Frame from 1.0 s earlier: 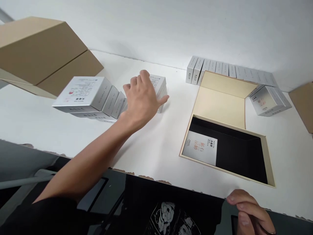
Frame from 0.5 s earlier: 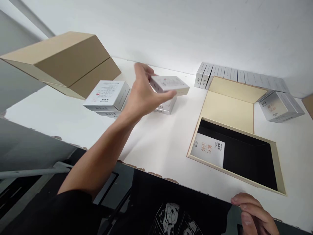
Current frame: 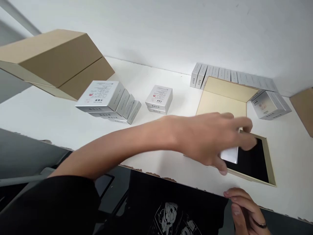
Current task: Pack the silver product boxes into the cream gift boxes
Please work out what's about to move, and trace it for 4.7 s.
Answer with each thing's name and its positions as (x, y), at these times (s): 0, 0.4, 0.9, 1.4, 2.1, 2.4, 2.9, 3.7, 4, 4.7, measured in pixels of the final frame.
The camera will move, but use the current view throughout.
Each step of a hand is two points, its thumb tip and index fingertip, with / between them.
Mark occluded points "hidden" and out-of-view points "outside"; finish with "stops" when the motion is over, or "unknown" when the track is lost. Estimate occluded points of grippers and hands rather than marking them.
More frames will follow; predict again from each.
silver product box: (226, 150) (213, 149) (209, 147) stops
silver product box: (159, 97) (159, 97) (159, 97) (169, 84) (239, 140) (240, 155) (240, 155) hidden hidden hidden
silver product box: (158, 109) (158, 109) (158, 109) (158, 109) (158, 109) (158, 109) (164, 98) (248, 157) (250, 161) (250, 160)
left hand: (222, 165)/(242, 151) (208, 173)/(222, 152) (177, 108)/(167, 89) (168, 80)/(141, 65) (264, 171)/(288, 156) (214, 106)/(213, 94) (166, 92)/(152, 81) (255, 191)/(249, 152) (238, 180)/(246, 153) (231, 181)/(238, 141)
right hand: (234, 201)/(230, 204) (232, 200)/(227, 203) (236, 205)/(235, 204) (240, 209)/(239, 210) (241, 212)/(239, 214) (232, 210)/(229, 209) (231, 207)/(229, 208) (233, 210)/(231, 210) (233, 210)/(231, 210) (230, 208)/(228, 207)

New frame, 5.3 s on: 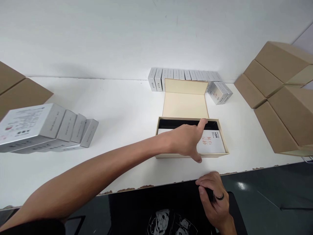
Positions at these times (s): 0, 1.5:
silver product box: (210, 142) (203, 141)
left hand: (200, 163)/(203, 125) (179, 103)/(172, 106)
right hand: (203, 186)/(198, 186) (192, 162)/(199, 147)

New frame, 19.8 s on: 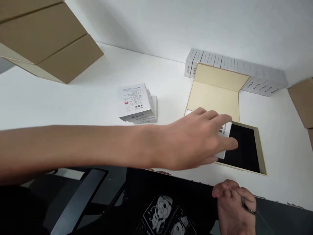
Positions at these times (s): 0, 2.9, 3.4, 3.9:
silver product box: (218, 138) (194, 143) stops
silver product box: (135, 101) (154, 102) (134, 96) (217, 116)
left hand: (213, 154)/(228, 144) (156, 120)/(145, 98) (142, 110)/(122, 90) (215, 133)/(207, 94)

